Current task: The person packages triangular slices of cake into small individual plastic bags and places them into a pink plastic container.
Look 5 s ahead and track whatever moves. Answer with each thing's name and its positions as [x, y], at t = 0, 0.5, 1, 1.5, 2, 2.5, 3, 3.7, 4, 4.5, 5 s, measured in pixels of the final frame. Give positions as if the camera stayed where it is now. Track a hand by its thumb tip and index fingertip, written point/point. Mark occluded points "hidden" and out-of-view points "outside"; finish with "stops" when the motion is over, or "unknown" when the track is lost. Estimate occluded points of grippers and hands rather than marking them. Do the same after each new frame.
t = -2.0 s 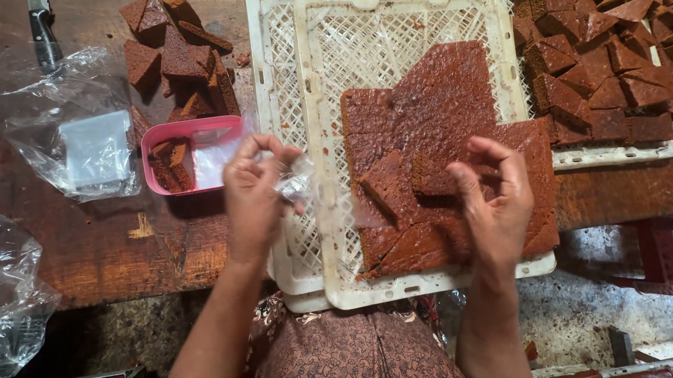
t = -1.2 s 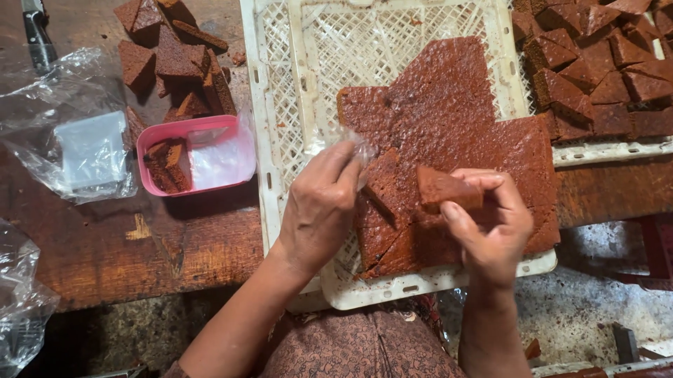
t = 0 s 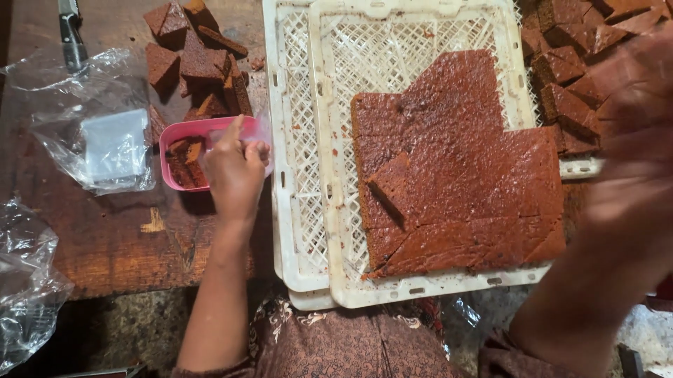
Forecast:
stack of small clear plastic bags: [250, 142] [230, 152] [244, 143] [246, 144] [246, 140] [211, 119] [285, 125] [222, 134] [228, 140] [217, 142] [254, 144]
left hand: [257, 145]/[240, 115] [270, 161]/[259, 135] [235, 151]/[229, 124] [245, 146]/[230, 136] [248, 155]/[249, 137] [205, 132]/[179, 100] [251, 142]/[225, 102] [191, 146]/[162, 119] [188, 179]/[155, 158] [197, 155]/[191, 141] [255, 124]/[245, 129]
right hand: [640, 137]/[613, 75] [366, 232]/[383, 166] [364, 230]/[383, 169] [364, 230]/[383, 169] [365, 230]/[384, 168] [402, 171]/[396, 122] [401, 89]/[326, 105] [261, 131]/[261, 105] [257, 150]/[258, 112] [233, 134]/[255, 58] [424, 201]/[422, 166]

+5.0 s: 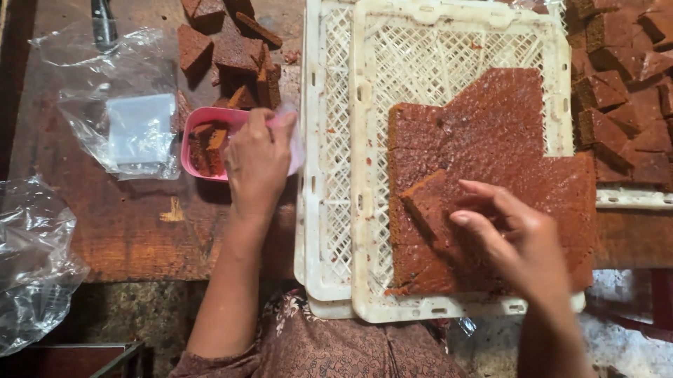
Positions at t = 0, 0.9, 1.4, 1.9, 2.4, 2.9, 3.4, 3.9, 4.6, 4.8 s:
stack of small clear plastic bags: [286, 142] [307, 150] stops
triangular brown cake slice: [429, 204] [448, 216] [445, 192] hidden hidden hidden hidden hidden hidden hidden
triangular brown cake slice: [408, 121] [408, 121] [408, 121] [408, 121] [408, 121] [400, 128] [471, 197] [430, 155] hidden hidden
triangular brown cake slice: hidden hidden hidden hidden hidden hidden hidden hidden [422, 145] [465, 122]
small clear plastic bag: hidden [327, 115] [424, 179] hidden hidden hidden hidden hidden hidden hidden
small clear plastic bag: hidden hidden hidden [437, 155] [449, 112] [366, 114] [392, 135] [435, 147] hidden hidden
left hand: [289, 121]/[277, 125] [341, 148]/[362, 137] [463, 247]/[491, 226] [335, 142]/[339, 127] [433, 185]/[451, 151] [357, 131]/[353, 115] [371, 166]/[398, 147] [460, 209]/[489, 187] [294, 139]/[294, 121] [283, 133]/[284, 119]
right hand: [459, 220]/[459, 184] [449, 238]/[455, 214] [455, 204]/[454, 190] [433, 137]/[442, 96] [477, 66]/[486, 69] [418, 134]/[386, 113] [496, 219]/[480, 174] [451, 215]/[454, 181] [429, 156]/[419, 116] [456, 133]/[476, 106]

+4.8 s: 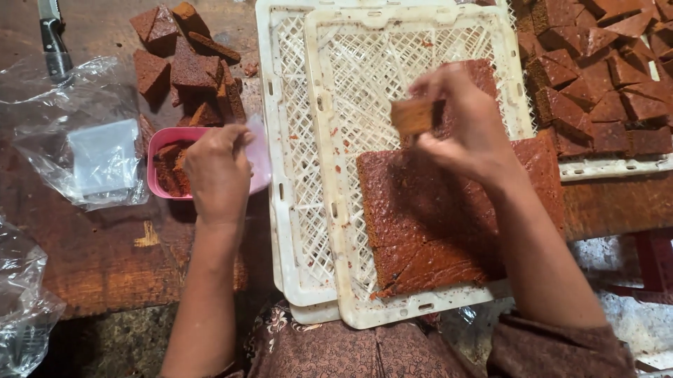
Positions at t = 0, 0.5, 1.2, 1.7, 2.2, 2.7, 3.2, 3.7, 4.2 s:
triangular brown cake slice: [416, 116] [392, 188] hidden hidden hidden hidden hidden hidden hidden
triangular brown cake slice: hidden hidden [421, 97] [449, 126] [446, 166] [383, 222] [384, 160] hidden hidden
triangular brown cake slice: hidden hidden hidden [427, 162] [428, 167] [428, 167] [428, 167] [428, 167] [441, 189]
small clear plastic bag: [252, 134] [376, 162] hidden hidden hidden hidden hidden hidden hidden
small clear plastic bag: hidden hidden hidden hidden hidden [336, 147] [388, 154] hidden hidden
left hand: [248, 146]/[247, 132] [378, 176]/[371, 140] [258, 153]/[256, 137] [255, 162]/[253, 147] [256, 154]/[252, 145] [304, 195]/[344, 156] [420, 225]/[447, 195] [262, 149]/[244, 117] [282, 170]/[297, 131]
right hand: [411, 127]/[425, 99] [387, 197]/[390, 172] [432, 102]/[432, 76] [446, 141]/[448, 106] [477, 201]/[447, 144] [396, 252]/[388, 203] [404, 211]/[402, 200] [652, 95]/[646, 32] [451, 205]/[427, 171]

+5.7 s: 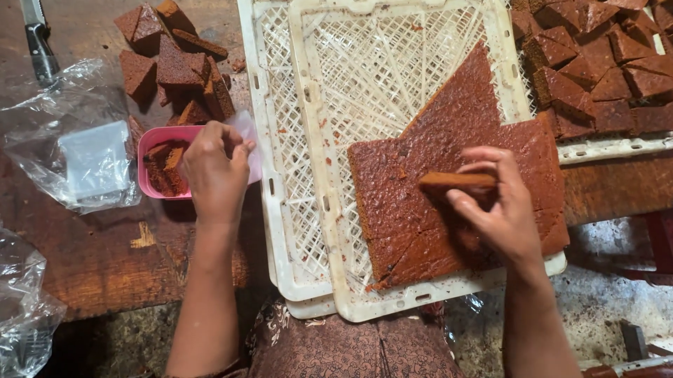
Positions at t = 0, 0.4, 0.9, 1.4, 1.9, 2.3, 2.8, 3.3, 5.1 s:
pink plastic container: [193, 162] [193, 162] [193, 162] [193, 162] [193, 162] [193, 162] [193, 162] [193, 162] [172, 156]
stack of small clear plastic bags: [247, 147] [247, 147] [247, 147] [247, 147] [247, 147] [247, 147] [247, 147] [247, 147] [232, 143]
triangular brown cake slice: [459, 183] [391, 211] hidden hidden hidden hidden hidden hidden hidden
triangular brown cake slice: [475, 63] [475, 63] [475, 63] [475, 63] [475, 63] [475, 63] [457, 77] [443, 191] hidden
small clear plastic bag: [242, 128] [363, 196] hidden hidden hidden hidden hidden hidden hidden
small clear plastic bag: hidden hidden hidden hidden [374, 170] [393, 195] [346, 110] [356, 119] hidden
left hand: [246, 147]/[241, 146] [335, 188]/[354, 141] [281, 143]/[250, 105] [279, 153]/[264, 119] [380, 166]/[378, 124] [353, 153]/[346, 115] [349, 144]/[356, 127] [361, 162]/[373, 137] [232, 144]/[220, 139]
right hand: [446, 201]/[459, 167] [391, 229]/[395, 198] outside [492, 88]/[481, 90] [451, 114]/[409, 91] [403, 183]/[390, 125] [465, 95]/[475, 61] [462, 221]/[436, 168] [497, 95]/[482, 44]

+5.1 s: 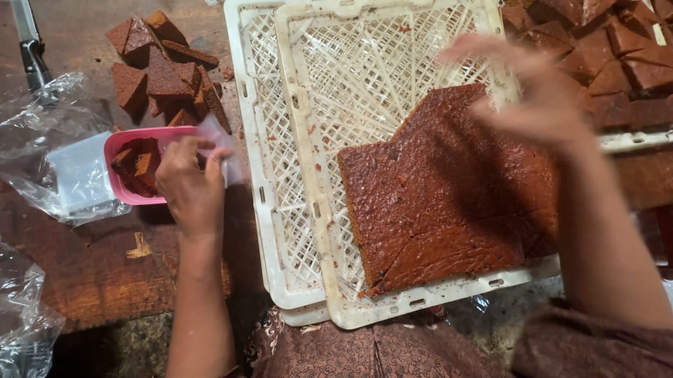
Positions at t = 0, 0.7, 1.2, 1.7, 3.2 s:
stack of small clear plastic bags: [221, 150] [204, 139] stops
triangular brown cake slice: hidden [414, 160] [426, 185] hidden hidden
triangular brown cake slice: hidden [434, 196] [438, 187] [442, 176] hidden
small clear plastic bag: hidden [283, 99] [410, 171] hidden hidden
left hand: [222, 151]/[209, 146] [293, 159]/[314, 116] [410, 175]/[407, 137] [243, 143]/[212, 107] [212, 158]/[215, 129]
right hand: [486, 93]/[466, 42] [412, 174]/[407, 141] [405, 207]/[417, 171] [653, 0]/outside [396, 168]/[322, 142]

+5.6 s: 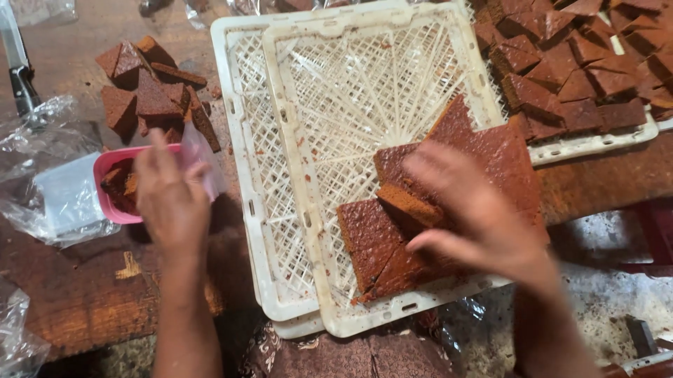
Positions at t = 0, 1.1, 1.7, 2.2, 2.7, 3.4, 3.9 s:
triangular brown cake slice: [410, 206] [403, 216] [353, 194] [323, 176] hidden hidden hidden
triangular brown cake slice: hidden hidden hidden hidden hidden [425, 175] [337, 126]
small clear plastic bag: hidden [189, 142] [331, 190] [340, 174] hidden hidden hidden
small clear plastic bag: hidden hidden hidden hidden hidden [241, 147] [356, 149]
left hand: [198, 174]/[157, 130] [217, 193]/[221, 156] [359, 224]/[354, 188] [363, 235]/[369, 210] [197, 176]/[188, 146] [271, 190]/[291, 145] [400, 206]/[405, 173]
right hand: [413, 232]/[413, 155] [420, 237]/[415, 207] [371, 213]/[398, 187] [356, 226]/[344, 206] [402, 218]/[318, 203] [438, 181]/[437, 171] [401, 209]/[409, 185]

